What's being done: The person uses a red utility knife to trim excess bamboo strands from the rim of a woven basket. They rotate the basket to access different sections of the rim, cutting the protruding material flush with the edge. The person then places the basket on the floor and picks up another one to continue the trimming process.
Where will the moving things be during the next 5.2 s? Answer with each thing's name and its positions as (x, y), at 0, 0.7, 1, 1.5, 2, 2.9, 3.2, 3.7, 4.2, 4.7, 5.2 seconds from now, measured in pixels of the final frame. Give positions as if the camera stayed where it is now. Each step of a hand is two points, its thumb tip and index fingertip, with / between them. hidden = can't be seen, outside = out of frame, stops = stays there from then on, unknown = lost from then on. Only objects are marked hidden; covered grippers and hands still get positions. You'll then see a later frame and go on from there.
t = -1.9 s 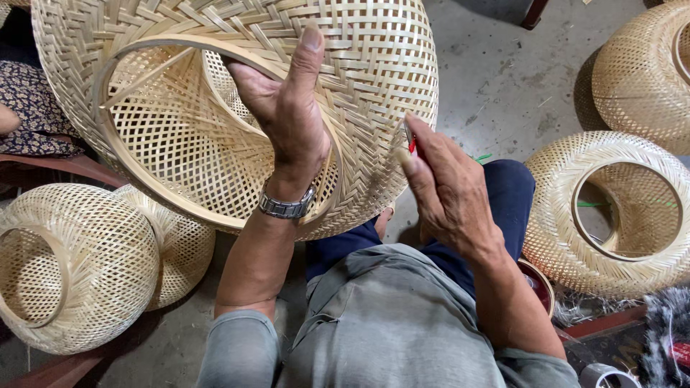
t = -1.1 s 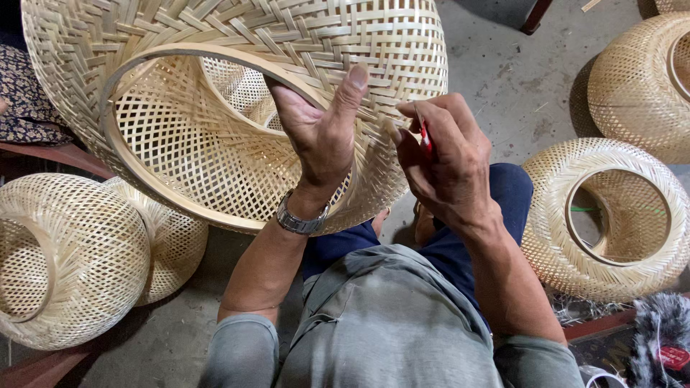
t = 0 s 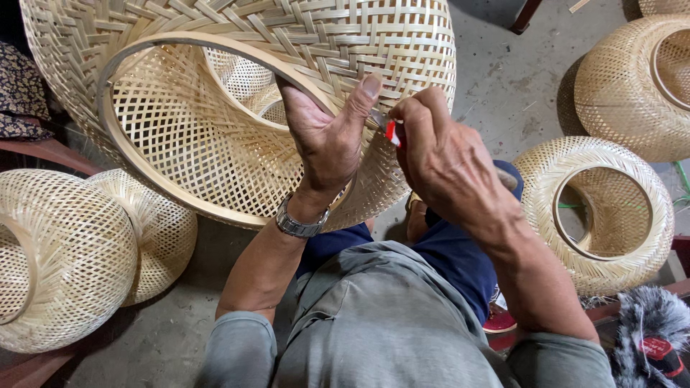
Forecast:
large woven bamboo basket: (239, 86) (266, 82) (267, 83) (263, 84) (302, 87) (267, 80) (292, 79) (286, 83) (256, 83) (236, 87) (231, 86)
red utility knife: (395, 134) (469, 130) (468, 141) (455, 139) (480, 127) (469, 131) (467, 140) (464, 154) (440, 151) (413, 148) (403, 144)
left hand: (370, 87)/(315, 44) (309, 36)/(309, 25) (358, 33)/(331, 39) (369, 63)/(336, 89) (283, 15)/outside (374, 107)/(337, 59) (311, 42)/(328, 19) (369, 82)/(328, 25) (379, 93)/(360, 69) (387, 95)/(377, 92) (385, 98)/(378, 95)
right hand: (401, 132)/(407, 109) (418, 127)/(456, 74) (424, 126)/(454, 90) (419, 119)/(441, 90) (418, 151)/(467, 68) (409, 148)/(482, 78) (405, 153)/(475, 79) (409, 165)/(477, 92) (462, 160)/(468, 108) (402, 162)/(436, 96) (399, 161)/(408, 109)

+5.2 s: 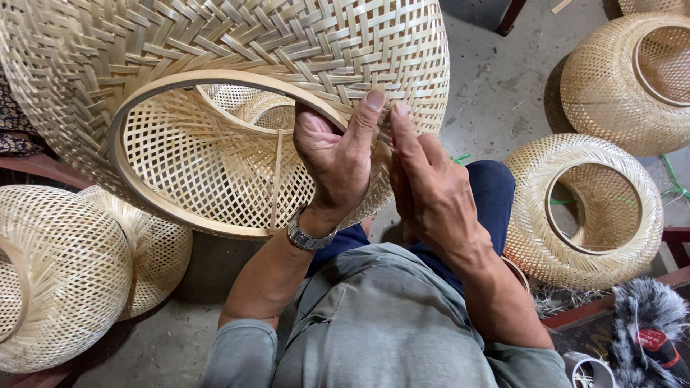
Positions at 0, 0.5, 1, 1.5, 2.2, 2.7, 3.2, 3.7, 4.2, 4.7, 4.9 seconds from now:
large woven bamboo basket: (223, 92) (224, 89) (225, 92) (253, 87) (242, 84) (235, 84) (233, 84) (237, 87) (228, 87) stops
red utility knife: (396, 145) (415, 151) (480, 119) (456, 127) (420, 141) (415, 128) (426, 144) (420, 135) (406, 124) (486, 87) (516, 73)
left hand: (376, 100)/(369, 98) (364, 93)/(351, 89) (347, 105)/(335, 136) (358, 83)/(333, 129) (388, 104)/(379, 117) (394, 87)/(389, 111) (370, 95)/(354, 139) (389, 93)/(385, 93) (384, 92)/(379, 90) (366, 101)/(349, 134) (363, 108)/(355, 93)
right hand: (392, 162)/(399, 111) (410, 158)/(431, 102) (437, 118)/(481, 55) (460, 129)/(473, 82) (408, 153)/(450, 84) (409, 142)/(434, 92) (422, 151)/(446, 93) (404, 151)/(441, 85) (400, 136)/(417, 86) (434, 130)/(449, 90) (510, 71)/(565, 29)

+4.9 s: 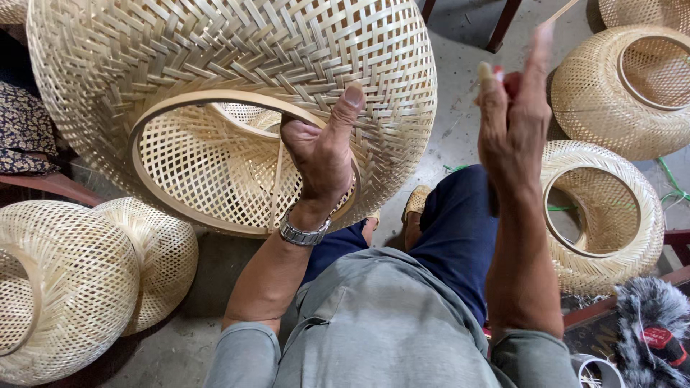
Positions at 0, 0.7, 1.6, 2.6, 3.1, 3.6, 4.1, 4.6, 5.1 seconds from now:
large woven bamboo basket: (232, 95) (274, 93) (274, 107) hidden hidden (256, 106) (232, 112) stops
red utility knife: (499, 80) (475, 104) (450, 113) (437, 197) (442, 174) (432, 151) (447, 150) (431, 134) (427, 152)
left hand: (357, 115)/(350, 101) (292, 3)/(305, 21) (348, 81)/(357, 84) unknown
right hand: (493, 78)/(541, 38) (419, 108)/(455, 42) (390, 150)/(465, 57) (422, 182)/(414, 176) (413, 164)/(434, 135) (412, 146)/(433, 111) (398, 159)/(444, 100) (380, 165)/(416, 79) (422, 155)/(422, 121)

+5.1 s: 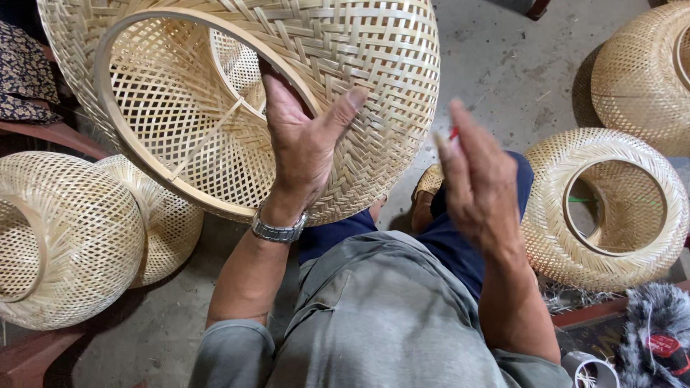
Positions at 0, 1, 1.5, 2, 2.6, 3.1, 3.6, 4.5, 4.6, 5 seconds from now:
large woven bamboo basket: (239, 81) (234, 85) (228, 85) (227, 85) (229, 83) (231, 79) (235, 83) (232, 88) (230, 88) (220, 92)
red utility knife: (454, 136) (403, 140) (405, 137) (411, 138) (403, 132) (418, 149) (420, 147) (398, 137) (397, 137) (384, 137)
left hand: (351, 94)/(287, 34) (373, 96)/(312, 47) (376, 94)/(307, 45) (373, 97)/(298, 51) (376, 100)/(309, 53) (370, 94)/(289, 49) (357, 93)/(295, 49) (369, 107)/(308, 66) stops
right hand: (448, 139)/(452, 99) (397, 150)/(412, 157) (399, 145)/(413, 156) (407, 143)/(419, 150) (397, 141)/(412, 145) (395, 148)/(402, 106) (391, 145)/(401, 110) (391, 154)/(409, 91) (390, 154)/(406, 90) (383, 147)/(382, 99)

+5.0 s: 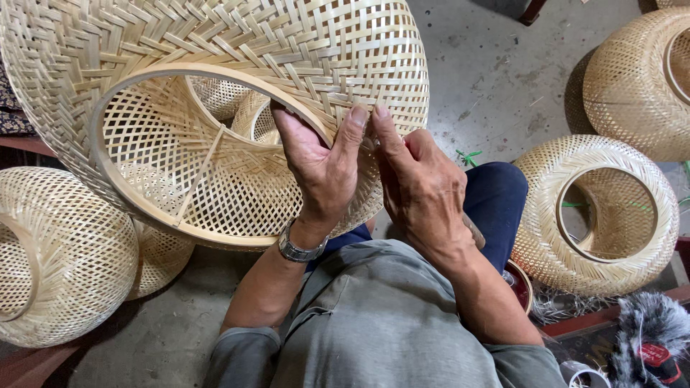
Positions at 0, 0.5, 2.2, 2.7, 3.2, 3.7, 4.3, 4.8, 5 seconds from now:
large woven bamboo basket: (213, 102) (208, 103) (264, 91) (241, 89) (244, 86) (247, 83) (254, 86) (261, 94) (253, 84)
red utility knife: (378, 145) hidden (493, 89) (451, 141) (457, 148) (446, 109) (451, 128) (456, 147) (443, 162)
left hand: (359, 113)/(302, 78) (344, 107)/(279, 70) (178, 52)/(227, 30) unknown
right hand: (378, 155)/(376, 108) (451, 100)/(462, 66) (456, 103)/(473, 18) (413, 131)/(444, 83) (416, 139)/(448, 100) (390, 114)/(467, 49) (393, 130)/(460, 68) (395, 144)/(451, 103) (392, 158)/(436, 115)

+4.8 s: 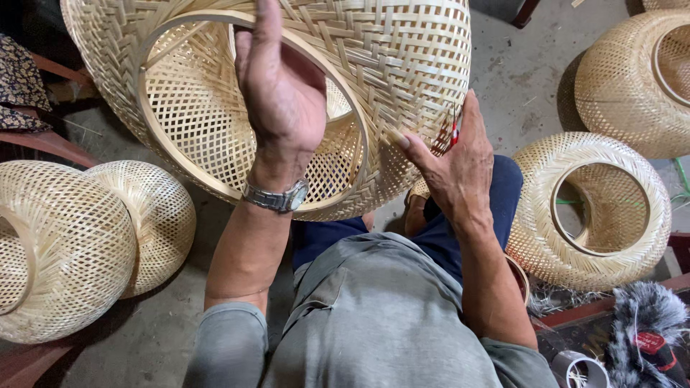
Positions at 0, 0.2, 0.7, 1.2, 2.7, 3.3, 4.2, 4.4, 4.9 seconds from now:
large woven bamboo basket: (267, 81) (259, 71) (247, 62) (263, 62) (247, 79) (247, 77) (247, 77) (247, 76) (258, 76)
red utility knife: (455, 135) (442, 150) (451, 109) (448, 139) (415, 129) (415, 126) (435, 140) (431, 140) (451, 136)
left hand: (265, 35)/outside (302, 11)/outside (338, 66)/(337, 55) (337, 34)/(328, 11) (379, 94)/(369, 79) (377, 94)/(371, 83) (381, 105)/(358, 85) (382, 108)/(360, 83) (363, 94)/(345, 69)
right hand: (396, 132)/(450, 93) (393, 146)/(435, 105) (390, 134)/(474, 44) (392, 145)/(478, 80) (410, 138)/(429, 145) (413, 136)/(433, 147) (397, 138)/(403, 109) (394, 137)/(400, 113) (407, 125)/(419, 111)

